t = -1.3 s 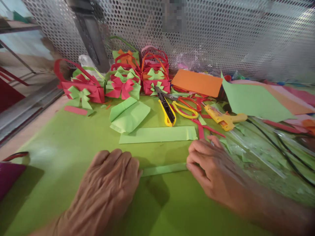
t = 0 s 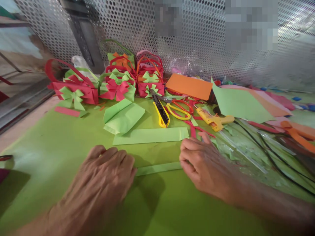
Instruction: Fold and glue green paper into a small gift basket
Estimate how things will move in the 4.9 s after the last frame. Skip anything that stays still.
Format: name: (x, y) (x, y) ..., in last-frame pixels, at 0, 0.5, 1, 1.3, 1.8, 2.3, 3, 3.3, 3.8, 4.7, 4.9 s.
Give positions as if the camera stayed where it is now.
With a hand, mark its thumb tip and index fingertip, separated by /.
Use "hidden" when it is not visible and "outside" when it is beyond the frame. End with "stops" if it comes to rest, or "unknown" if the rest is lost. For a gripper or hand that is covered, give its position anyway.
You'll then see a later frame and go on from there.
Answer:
narrow folded green paper strip: (152, 169) (153, 169) (157, 168) (159, 167) (158, 165) (146, 170) (149, 168) (151, 167) (143, 171) (147, 168) (147, 172)
left hand: (135, 163)/(125, 180) (130, 164)/(131, 172) (137, 175)/(152, 167) (135, 174)/(150, 167) (133, 170)/(149, 165) (136, 170)/(137, 172) (131, 168)/(133, 174) (127, 165)/(133, 172) (130, 166)/(132, 168) (128, 165)/(130, 169) (130, 166)/(132, 170)
right hand: (186, 158)/(189, 172) (186, 158)/(182, 167) (174, 177)/(158, 168) (188, 174)/(173, 166) (184, 163)/(177, 164) (139, 181)/(159, 176) (164, 172)/(177, 173) (184, 167)/(196, 169) (142, 172)/(157, 176) (186, 161)/(197, 167) (169, 158)/(168, 161)

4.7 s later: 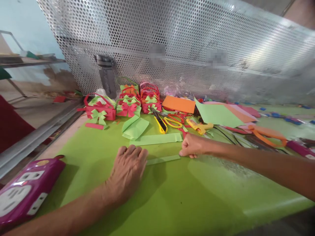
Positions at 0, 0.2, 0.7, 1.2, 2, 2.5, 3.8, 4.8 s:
narrow folded green paper strip: (155, 161) (156, 162) (154, 159) (151, 161) (145, 162) (145, 162) (146, 162) (153, 162)
left hand: (142, 158)/(143, 162) (144, 159)/(145, 162) (148, 158)/(148, 164) (141, 162)/(140, 162) (127, 164)/(126, 171) (125, 160)/(121, 169) (121, 161)/(123, 160) (132, 170)/(153, 158)
right hand: (182, 154)/(189, 157) (170, 152)/(169, 154) (159, 159)/(156, 158) (158, 161)/(161, 165) (161, 160)/(164, 168) (163, 157)/(166, 165) (164, 159)/(163, 159) (166, 165)/(160, 165)

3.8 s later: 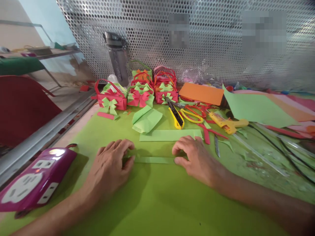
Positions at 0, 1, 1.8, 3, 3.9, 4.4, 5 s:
narrow folded green paper strip: (157, 160) (165, 161) (159, 158) (165, 161) (164, 160) (166, 157) (167, 156)
left hand: (129, 156)/(131, 155) (140, 167)/(164, 155) unknown
right hand: (177, 159)/(176, 159) (180, 167)/(172, 165) (179, 165)/(170, 164) (176, 160)/(180, 166) (177, 159)/(178, 165) (184, 162)/(180, 165) (183, 155)/(179, 154)

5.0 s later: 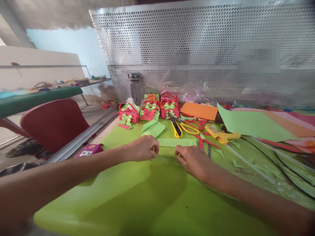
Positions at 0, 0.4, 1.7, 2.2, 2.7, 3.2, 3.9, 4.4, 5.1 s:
narrow folded green paper strip: (166, 158) (163, 166) (159, 164) (156, 162) (161, 163) (161, 165) (156, 162) (163, 159) (158, 161)
left hand: (154, 156)/(154, 159) (151, 157)/(155, 160) (151, 162)/(145, 161) (136, 155)/(128, 152) (161, 160)/(154, 159) (162, 164)/(151, 163) (137, 151)/(129, 150) (158, 190)/(162, 156) (158, 214)/(163, 169)
right hand: (180, 159)/(177, 158) (177, 168)/(172, 171) (180, 177)/(164, 173) (178, 175)/(164, 173) (172, 180)/(165, 177) (172, 186)/(170, 185) (171, 183)/(168, 181) (173, 168)/(167, 168) (164, 162)/(172, 164)

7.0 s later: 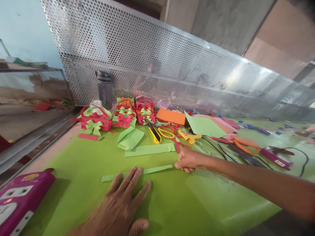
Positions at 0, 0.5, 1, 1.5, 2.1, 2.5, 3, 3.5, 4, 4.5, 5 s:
narrow folded green paper strip: (142, 172) (141, 172) (139, 153) (138, 145) stops
wide green paper strip: (151, 149) (151, 149) (156, 138) (152, 166) (155, 171) (155, 172) (155, 171) (152, 175) (158, 171) (156, 172) (155, 173)
left hand: (147, 230)/(152, 185) (147, 225)/(147, 179) (143, 179)/(141, 158) (112, 149)/(120, 155) (143, 175)/(144, 180) (145, 179)/(147, 184) (145, 176)/(143, 185) (157, 196)/(160, 197) (146, 176)/(144, 185) (145, 176)/(143, 187) (143, 172)/(140, 184)
right hand: (177, 166)/(184, 171) (167, 154)/(163, 158) (179, 140)/(173, 143) (175, 173)/(171, 175) (167, 172)/(166, 174) (167, 174)/(167, 180) (174, 171)/(174, 176) (179, 171)/(175, 181) (173, 175)/(176, 173) (174, 170)/(177, 178) (174, 168)/(178, 176)

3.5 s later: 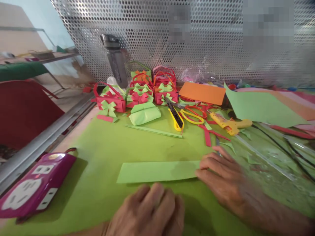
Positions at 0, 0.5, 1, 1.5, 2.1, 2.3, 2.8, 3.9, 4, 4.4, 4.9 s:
wide green paper strip: (168, 171) (177, 168) (174, 169) (173, 169) (172, 169) (172, 169) (173, 169) (174, 169) (174, 169) (179, 176) (179, 173)
left hand: (172, 205)/(177, 203) (160, 174)/(159, 180) (160, 171)/(157, 182) (157, 165)/(154, 178) (157, 165)/(155, 177) (157, 165)/(154, 176) (153, 166)/(154, 175) (155, 165)/(163, 166) (156, 168)/(175, 165) (158, 174)/(181, 170) (155, 172)/(177, 169)
right hand: (208, 173)/(199, 183) (196, 173)/(202, 173) (199, 169)/(203, 179) (199, 166)/(204, 177) (200, 166)/(203, 178) (201, 165)/(203, 178) (198, 164)/(202, 176) (197, 166)/(200, 170) (199, 166)/(199, 167) (198, 182)/(185, 172) (216, 185)/(208, 177)

